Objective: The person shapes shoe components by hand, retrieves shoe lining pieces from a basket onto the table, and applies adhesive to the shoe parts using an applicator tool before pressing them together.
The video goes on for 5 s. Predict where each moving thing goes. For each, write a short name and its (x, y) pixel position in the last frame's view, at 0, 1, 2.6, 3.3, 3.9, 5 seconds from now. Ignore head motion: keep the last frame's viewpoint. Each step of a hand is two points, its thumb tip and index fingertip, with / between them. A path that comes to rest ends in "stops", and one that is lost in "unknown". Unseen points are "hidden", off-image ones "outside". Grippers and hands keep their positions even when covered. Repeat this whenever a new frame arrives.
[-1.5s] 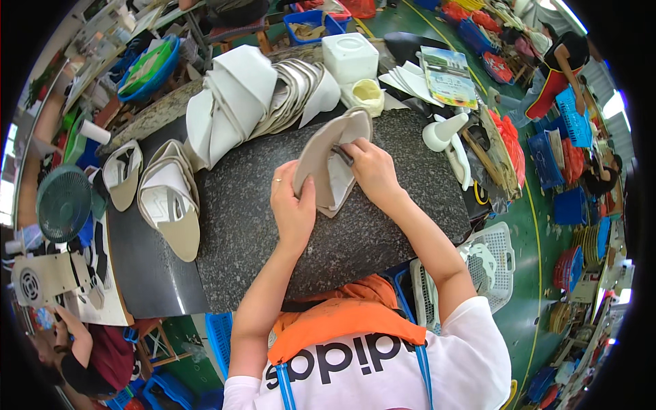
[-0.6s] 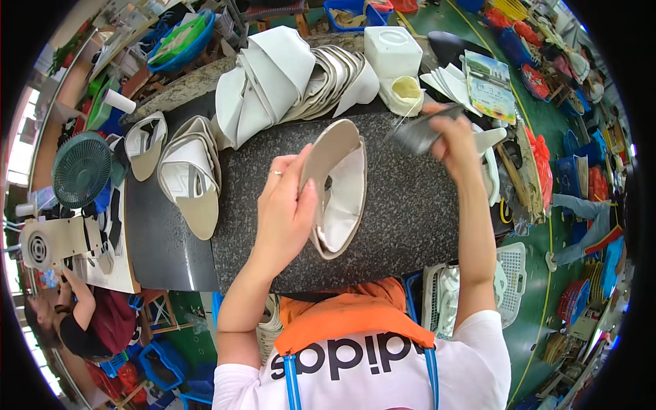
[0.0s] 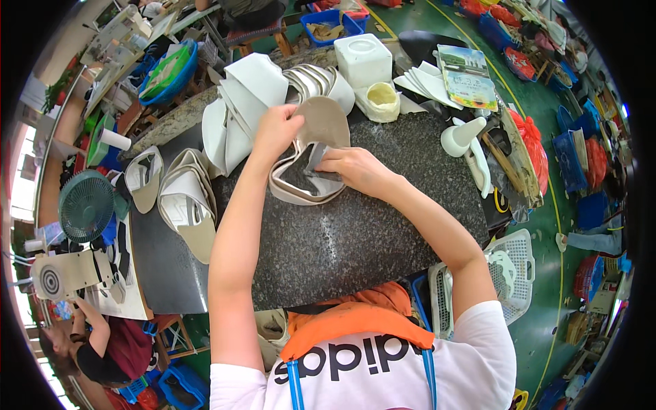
dark glue brush: (320, 162) (403, 132) (293, 191) (341, 225) (353, 197) (386, 91)
beige shoe upper with white lining: (312, 154) (129, 237) stops
beige shoe upper with white lining: (188, 213) (206, 211) (296, 218) (296, 218) (309, 217) (295, 209)
left hand: (300, 118)/(306, 114) (190, 220)/(179, 221) (285, 228)/(289, 199) (284, 228)/(285, 202) (308, 243)/(291, 198) (275, 212)/(270, 175)
right hand: (334, 176)/(322, 171) (408, 121)/(407, 127) (299, 194)/(296, 186) (350, 228)/(349, 222) (361, 202)/(361, 195) (393, 91)/(400, 86)

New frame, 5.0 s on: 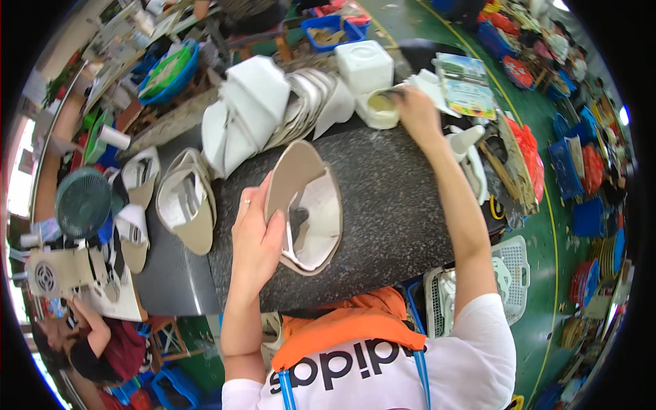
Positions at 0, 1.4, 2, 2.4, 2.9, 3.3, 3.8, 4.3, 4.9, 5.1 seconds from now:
dark glue brush: (390, 95) (396, 145) (388, 93) (397, 98) (403, 96) (295, 208) (332, 225) (348, 200) (365, 163) (393, 147)
beige shoe upper with white lining: (302, 209) (138, 272) stops
beige shoe upper with white lining: (186, 205) (186, 205) (186, 231) (188, 261) (298, 218) (308, 221) (306, 222) (319, 210) (348, 168) (326, 165)
left hand: (277, 212)/(273, 175) (170, 260)/(173, 254) (171, 246)/(165, 243) (173, 271)/(173, 244) (281, 219)/(274, 188) (285, 241)/(285, 207) (283, 242)/(285, 212) (307, 251)/(289, 209) (338, 195)/(331, 177) (300, 195)/(292, 182)
right hand: (397, 96)/(403, 91) (400, 134)/(401, 146) (394, 96)/(398, 92) (403, 97)/(402, 91) (409, 100)/(406, 84) (308, 209)/(300, 200) (341, 224)/(334, 213) (355, 204)/(356, 197) (374, 178)/(368, 168) (401, 144)/(398, 148)

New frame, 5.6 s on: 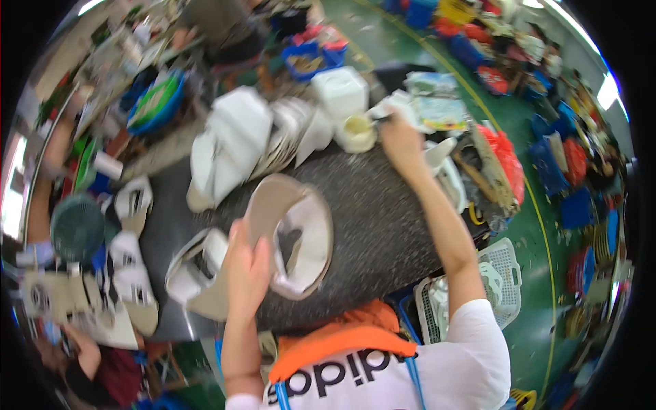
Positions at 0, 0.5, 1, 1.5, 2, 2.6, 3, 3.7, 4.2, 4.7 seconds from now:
dark glue brush: (380, 120) (315, 225) (372, 181) (380, 121) (366, 120) (274, 220) (318, 259) (331, 245) (345, 199) (352, 212)
beige shoe upper with white lining: (289, 236) (307, 198) (274, 204) (163, 176) stops
beige shoe upper with white lining: (200, 273) (200, 273) (200, 273) (207, 277) (273, 251) (288, 251) (285, 255) (311, 243) (340, 199) (333, 199)
left hand: (264, 240)/(260, 213) (282, 169)/(286, 159) (218, 200)/(220, 186) (197, 285)/(188, 277) (244, 247)/(242, 231) (274, 256)/(275, 231) (274, 261)/(276, 237) (302, 284)/(295, 241) (324, 218)/(318, 194) (315, 223)/(304, 213)
right hand: (388, 128)/(389, 117) (330, 222)/(313, 219) (372, 182)/(368, 184) (380, 118)/(393, 127) (364, 121)/(372, 119) (284, 228)/(277, 219) (321, 252)/(320, 246) (337, 247)/(325, 235) (349, 203)/(347, 195) (361, 218)/(352, 212)

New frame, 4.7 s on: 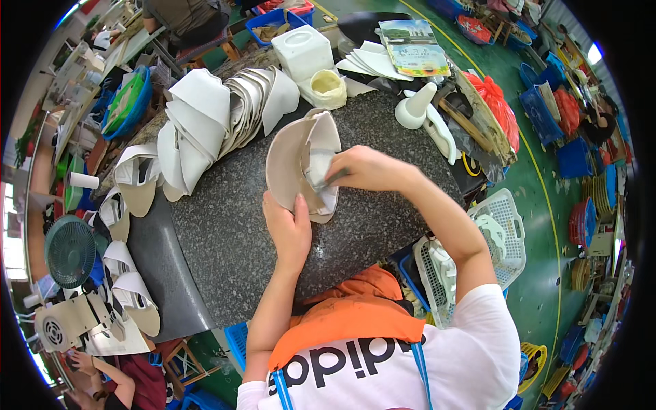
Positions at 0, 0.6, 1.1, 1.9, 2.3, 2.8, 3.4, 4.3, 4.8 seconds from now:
dark glue brush: (332, 177) (339, 77) (303, 235) (359, 152) (358, 75) (346, 75) (351, 69) (343, 118) (275, 222)
beige shoe upper with white lining: (304, 167) (267, 214) (285, 209) (163, 210) (129, 229) stops
beige shoe upper with white lining: hidden hidden hidden hidden (179, 159) (215, 189) (206, 190) (274, 225) (276, 228)
stack of white and beige shoe uppers: (194, 128) (194, 128) (194, 128) (194, 128) (198, 123) (205, 139) (203, 148) stops
left hand: (292, 196)/(280, 186) (236, 215)/(234, 197) (257, 199)/(256, 177) (139, 236)/(134, 224) (188, 162)/(186, 160) (197, 192)/(197, 185) (183, 186)/(174, 181) (258, 249)/(246, 216) (263, 248)/(254, 216)
right hand: (343, 182)/(332, 177) (349, 77)/(355, 68) (315, 224)/(300, 220) (362, 145)/(362, 153) (356, 75)/(367, 78) (345, 73)/(361, 75) (350, 68)/(362, 71) (345, 108)/(331, 101) (278, 220)/(269, 213)

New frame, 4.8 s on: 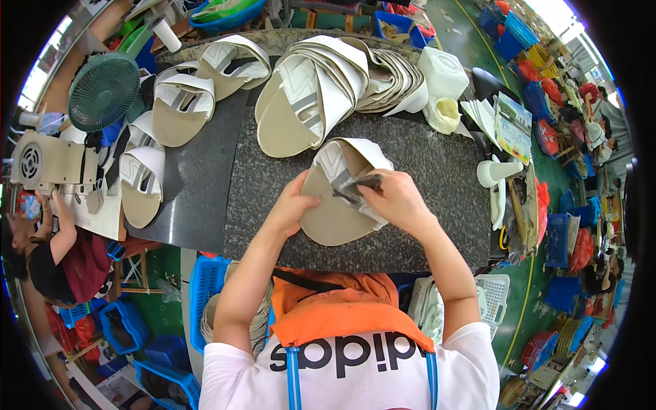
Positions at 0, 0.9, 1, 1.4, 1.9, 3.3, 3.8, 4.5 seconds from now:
dark glue brush: (357, 186) (378, 223) (377, 227) (378, 227) (382, 218) (399, 194) (408, 200) (438, 169)
beige shoe upper with white lining: (343, 193) (348, 197) (347, 196) (350, 200) (352, 191) (389, 188) (403, 191) (428, 174)
left hand: (322, 202)/(328, 170) (353, 154)/(378, 156) (360, 159)/(374, 159) (378, 151)/(381, 148) (324, 192)/(310, 148) (346, 215)/(355, 189) (372, 223)/(383, 190) (405, 181)/(406, 169)
right hand: (361, 186)/(357, 175) (392, 235)/(387, 226) (391, 237)/(387, 230) (390, 240)/(387, 230) (391, 230)/(390, 219) (408, 203)/(407, 194) (413, 204)/(413, 190) (444, 182)/(441, 169)

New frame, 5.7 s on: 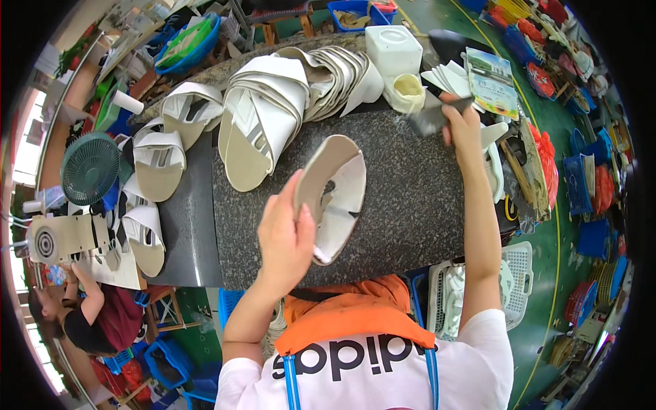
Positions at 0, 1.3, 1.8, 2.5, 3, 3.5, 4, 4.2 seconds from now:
dark glue brush: (439, 116) (425, 149) (429, 86) (416, 86) (413, 84) (413, 83) (382, 153) (310, 182)
beige shoe upper with white lining: (330, 199) (236, 194) (157, 208) stops
beige shoe upper with white lining: (251, 141) (251, 141) (245, 143) (249, 164) (251, 150) (239, 223) (301, 214) (302, 215)
left hand: (305, 208)/(300, 174) (186, 207)/(181, 193) (248, 140)/(233, 130) (241, 159)/(244, 147) (257, 131)/(253, 124) (229, 215)/(218, 192) (295, 224)/(296, 192) (295, 224)/(300, 190)
right hand: (441, 109)/(437, 100) (428, 146)/(423, 150) (430, 84)/(436, 92) (416, 85)/(420, 84) (414, 83)/(422, 84) (417, 84)/(418, 78) (389, 142)/(377, 132) (320, 189)/(316, 178)

